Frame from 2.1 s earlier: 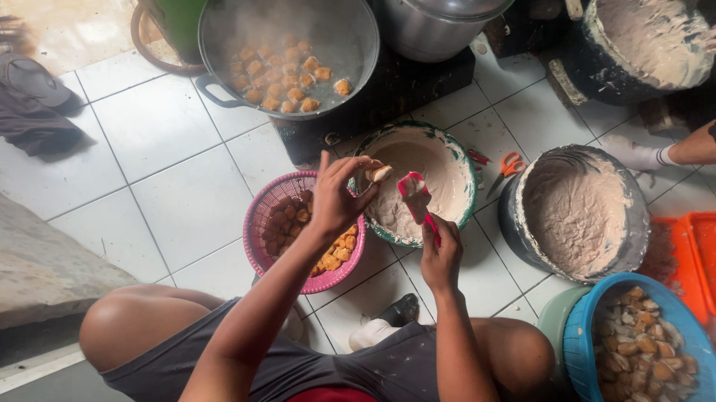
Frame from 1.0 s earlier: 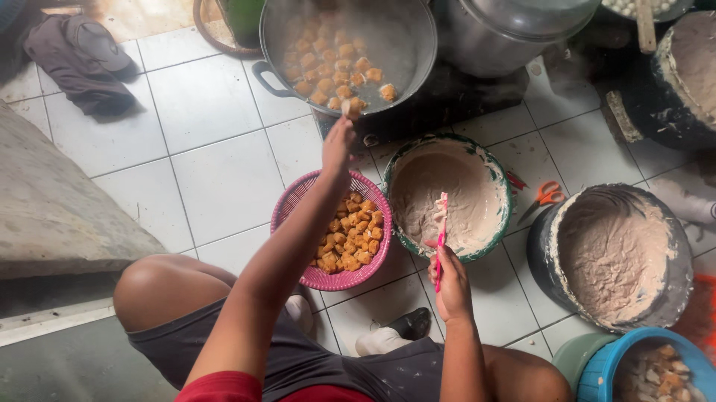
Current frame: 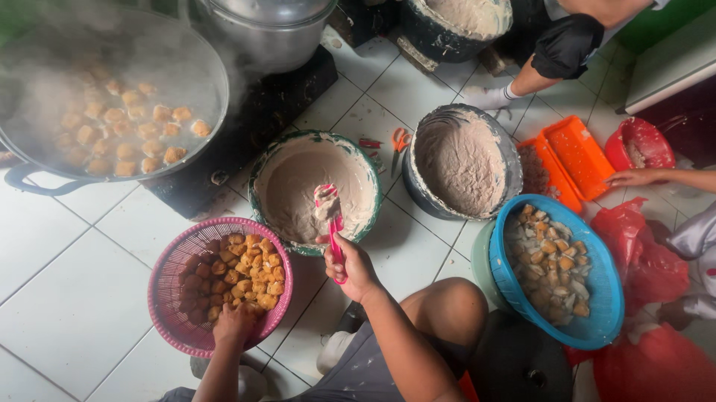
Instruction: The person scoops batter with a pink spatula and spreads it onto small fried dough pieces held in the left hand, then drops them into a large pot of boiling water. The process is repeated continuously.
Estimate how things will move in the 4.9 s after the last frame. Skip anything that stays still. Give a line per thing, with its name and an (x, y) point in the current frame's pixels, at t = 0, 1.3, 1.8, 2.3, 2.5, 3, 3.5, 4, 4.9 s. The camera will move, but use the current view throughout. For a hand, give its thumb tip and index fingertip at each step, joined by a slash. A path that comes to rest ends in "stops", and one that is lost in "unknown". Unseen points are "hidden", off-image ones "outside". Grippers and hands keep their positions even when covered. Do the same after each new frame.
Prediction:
fried dough piece: hidden (298, 249) (294, 251) (295, 251) (302, 252) (300, 252) (285, 220) (300, 217) (229, 217)
left hand: (253, 313)/(247, 306) (301, 250)/(305, 239) (298, 253)/(296, 249) (291, 249)/(295, 248) (298, 252)/(298, 252) (297, 256)/(305, 255) (283, 222)/(282, 221) (304, 225)/(304, 211) (233, 214)/(236, 214)
right hand: (337, 234)/(320, 242) (307, 256)/(307, 253) (307, 256)/(311, 248) (314, 251)/(315, 248) (305, 256)/(309, 249) (315, 248)/(316, 248) (338, 239)/(316, 253) (332, 238)/(326, 233) (334, 234)/(334, 225)

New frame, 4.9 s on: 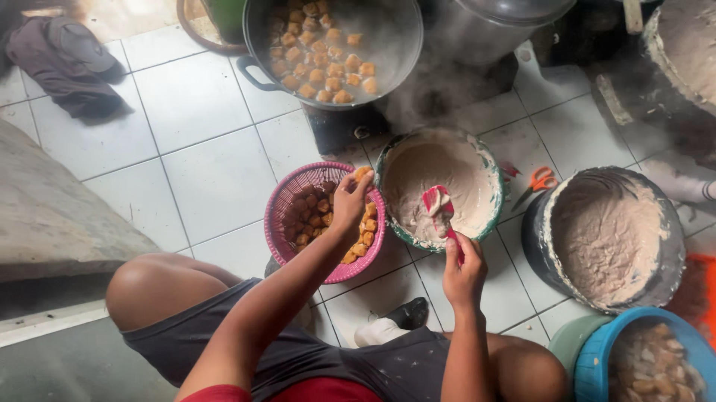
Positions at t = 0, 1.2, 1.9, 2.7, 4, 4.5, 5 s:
pink spatula: (446, 223) (429, 243) (423, 213) (417, 214) (432, 214) (433, 212) (446, 211)
fried dough piece: hidden hidden hidden (393, 221) (403, 222) (394, 201) (405, 212)
left hand: (369, 175)/(368, 176) (325, 263)/(322, 256) (336, 238)/(333, 232) (396, 227)/(394, 221) (391, 219)/(398, 223) (384, 196)/(388, 203) (396, 207)/(401, 213)
right hand: (450, 239)/(452, 231) (436, 246)/(435, 247) (415, 223)/(415, 223) (398, 231)/(398, 226) (407, 228)/(408, 231) (424, 226)/(407, 230) (421, 224)/(417, 224)

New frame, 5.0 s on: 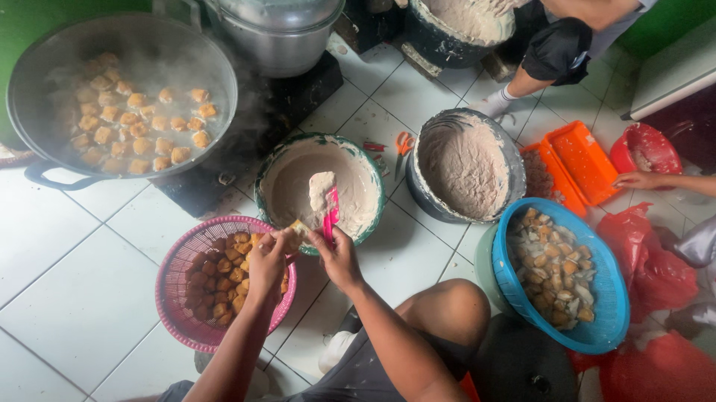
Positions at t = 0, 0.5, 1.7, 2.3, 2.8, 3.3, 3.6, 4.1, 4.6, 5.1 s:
pink spatula: (330, 212) (324, 220) (325, 234) (318, 231) (351, 230) (338, 197) (337, 226) (333, 229) (341, 222) (337, 232)
fried dough piece: (295, 232) (300, 205) (272, 206) (257, 211) hidden hidden hidden hidden hidden hidden
left hand: (285, 232)/(293, 235) (295, 215)/(301, 212) (275, 211)/(269, 195) (264, 219)/(263, 213) (174, 124)/(145, 116) (267, 176)/(259, 168) (252, 273)/(247, 271) (264, 301)/(264, 299) (249, 276)/(238, 265) (289, 252)/(286, 244)
right hand: (313, 236)/(312, 237) (326, 237)/(309, 237) (331, 245)/(331, 230) (326, 248)/(314, 247) (353, 235)/(341, 238) (342, 220)/(339, 215) (351, 229)/(348, 223) (342, 230)/(337, 225) (344, 231)/(343, 229) (324, 253)/(330, 250)

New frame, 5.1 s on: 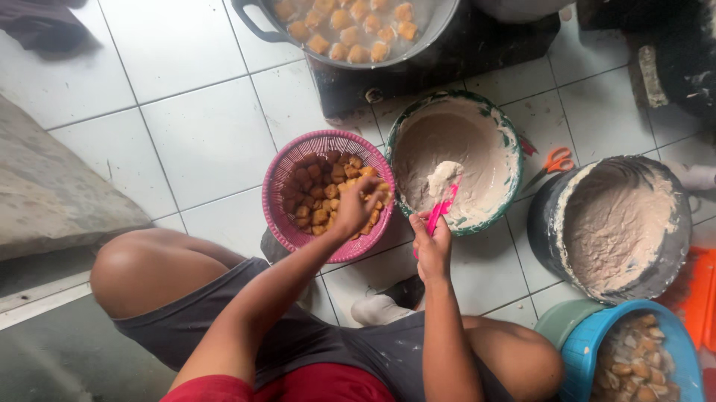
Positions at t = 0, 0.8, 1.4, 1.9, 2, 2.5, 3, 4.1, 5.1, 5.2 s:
pink spatula: (441, 207) (457, 207) (459, 211) (439, 212) (435, 211) (451, 215) (450, 223) (416, 217) (434, 199) (430, 199)
fried dough piece: (378, 188) (408, 216) (414, 223) (425, 187) (430, 188) (436, 202) (422, 191) (380, 167) hidden hidden
left hand: (378, 193)/(379, 183) (399, 208)/(405, 206) (413, 217)/(414, 217) (419, 196)/(416, 178) (425, 205)/(423, 174) (425, 226)/(434, 174) (424, 206)/(421, 179) (381, 183)/(373, 160) (336, 223)/(324, 197) (334, 231)/(326, 203)
right hand: (416, 217)/(421, 218) (427, 224)/(429, 220) (428, 223)/(429, 218) (437, 232)/(415, 222) (433, 231)/(416, 220) (451, 231)/(451, 219) (452, 237)/(458, 220) (418, 239)/(403, 231) (443, 214)/(442, 210) (442, 215)/(441, 210)

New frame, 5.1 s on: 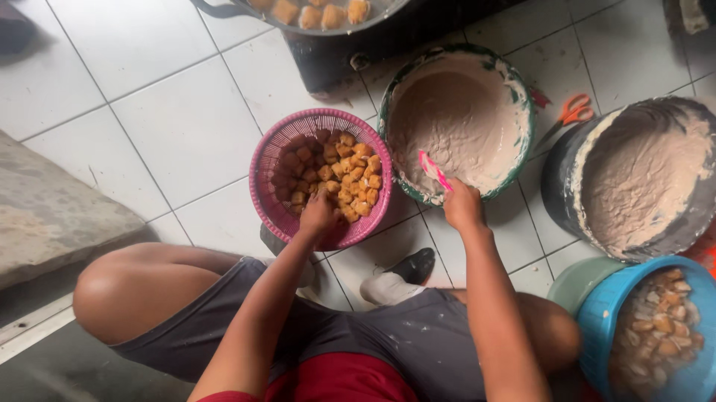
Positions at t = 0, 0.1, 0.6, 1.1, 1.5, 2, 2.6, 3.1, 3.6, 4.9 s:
pink spatula: (439, 175) (435, 175) (429, 189) (434, 174) (468, 177) (479, 180) (479, 187) (474, 185) (464, 189) (455, 205)
fried dough piece: hidden hidden hidden (347, 183) (428, 191) (432, 195) (437, 196) (433, 199) (435, 153) (419, 159)
left hand: (338, 207)/(324, 181) (338, 215)/(327, 186) (317, 209)/(316, 205) (351, 182)/(348, 181) (419, 187)/(429, 186) (430, 194)/(434, 183) (427, 202)/(432, 190) (427, 193)/(428, 197) (426, 161)/(428, 162) (410, 171)/(414, 150)
right hand: (449, 191)/(448, 186) (448, 191)/(447, 185) (449, 200)/(439, 194) (432, 184)/(428, 182) (439, 194)/(441, 190) (444, 196)/(441, 193) (433, 207)/(440, 195) (446, 202)/(441, 199) (468, 206)/(436, 202) (455, 225)/(459, 207)

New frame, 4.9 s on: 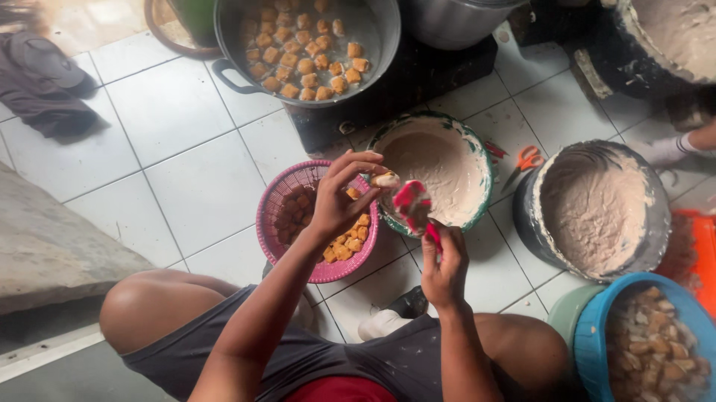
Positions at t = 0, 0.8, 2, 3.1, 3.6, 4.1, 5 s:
pink spatula: (423, 218) (420, 217) hidden (410, 202) (412, 199) (429, 197) (425, 196)
fried dough piece: (385, 180) (337, 181) hidden hidden hidden hidden hidden
fried dough piece: hidden hidden hidden (349, 216) (377, 218) (386, 219) (411, 176)
left hand: (380, 191)/(379, 172) (342, 177)/(342, 176) (310, 261)/(305, 261) (362, 219)/(355, 214) (382, 219)/(384, 211) (391, 217)/(395, 219) (400, 186)/(413, 169)
right hand: (425, 234)/(427, 221) (422, 230)/(406, 227) (431, 236)/(431, 236) (389, 218)/(392, 222) (388, 223)/(393, 219) (403, 218)/(407, 211) (428, 218)/(420, 210)

